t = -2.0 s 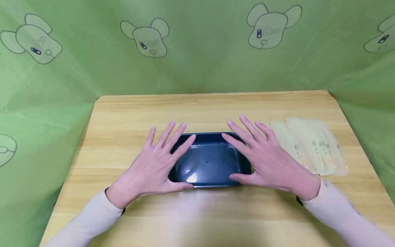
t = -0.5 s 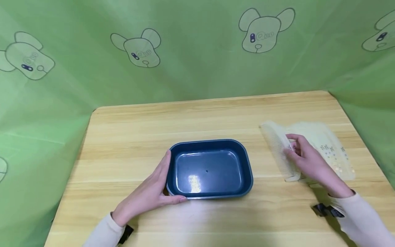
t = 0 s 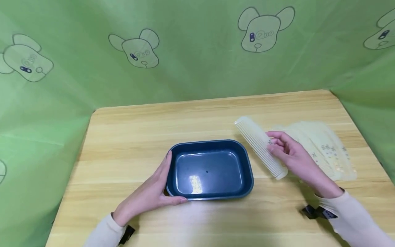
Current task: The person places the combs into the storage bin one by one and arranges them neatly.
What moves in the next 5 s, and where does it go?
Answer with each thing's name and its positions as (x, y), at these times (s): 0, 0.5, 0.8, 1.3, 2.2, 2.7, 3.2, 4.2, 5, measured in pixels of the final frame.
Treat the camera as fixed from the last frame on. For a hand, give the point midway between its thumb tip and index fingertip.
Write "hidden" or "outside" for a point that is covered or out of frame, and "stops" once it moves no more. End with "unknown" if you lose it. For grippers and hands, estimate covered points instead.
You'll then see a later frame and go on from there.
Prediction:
translucent cream comb: (262, 148) (239, 153) (227, 155) (212, 162) (208, 182) stops
right hand: (274, 140) (252, 145) (241, 147) (225, 153) (217, 171) (218, 174) (217, 173) (230, 166) (249, 153)

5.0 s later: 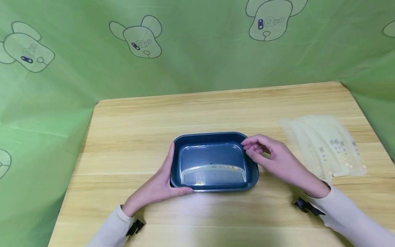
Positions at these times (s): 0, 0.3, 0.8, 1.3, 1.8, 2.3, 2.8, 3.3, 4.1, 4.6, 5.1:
translucent cream comb: (312, 148) (312, 148) (312, 148) (312, 148) (312, 148) (312, 147) (308, 148) (302, 145) (294, 145) (282, 141) (275, 142)
right hand: (254, 148) (264, 145) (288, 140) (306, 140) (315, 143) (321, 145) (316, 145) (313, 145) (310, 137) (298, 135) (292, 136)

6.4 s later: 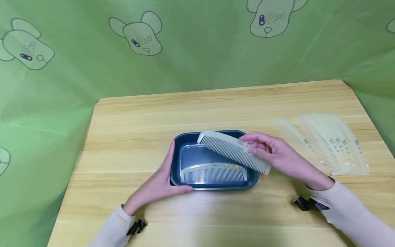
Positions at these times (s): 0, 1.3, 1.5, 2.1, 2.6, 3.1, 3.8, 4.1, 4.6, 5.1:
translucent cream comb: (235, 151) (215, 168) (214, 169) (213, 174) stops
right hand: (254, 145) (230, 157) (230, 158) (227, 164) (227, 165) (226, 166) (227, 161) (232, 156) (245, 147) (260, 143)

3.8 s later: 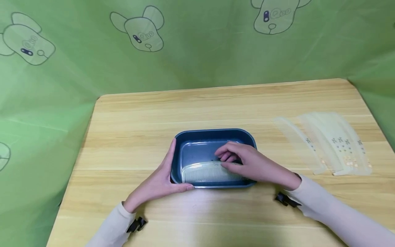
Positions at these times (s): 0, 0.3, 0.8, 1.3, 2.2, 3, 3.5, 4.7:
right hand: (228, 160) (234, 155) (247, 146) (262, 142) (286, 138) (301, 135) (306, 135) (305, 140)

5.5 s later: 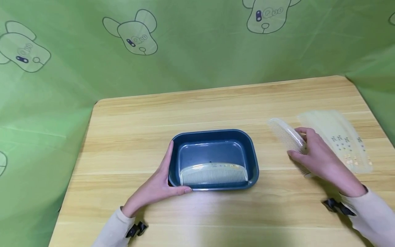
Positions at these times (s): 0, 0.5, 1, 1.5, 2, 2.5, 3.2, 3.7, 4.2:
translucent cream comb: (293, 144) (288, 145) (285, 140) (281, 137) (272, 139) (252, 147) (234, 155) (221, 161) (215, 169)
right hand: (300, 139) (300, 136) (298, 133) (295, 132) (287, 133) (269, 139) (252, 147) (238, 153) (229, 157)

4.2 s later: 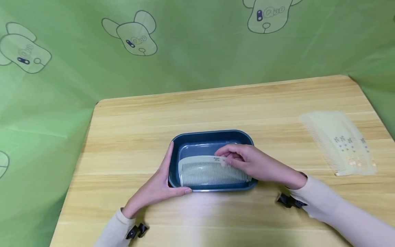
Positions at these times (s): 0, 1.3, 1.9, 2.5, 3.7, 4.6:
right hand: (229, 158) (226, 167) (224, 167) (229, 163) (277, 139) (316, 131)

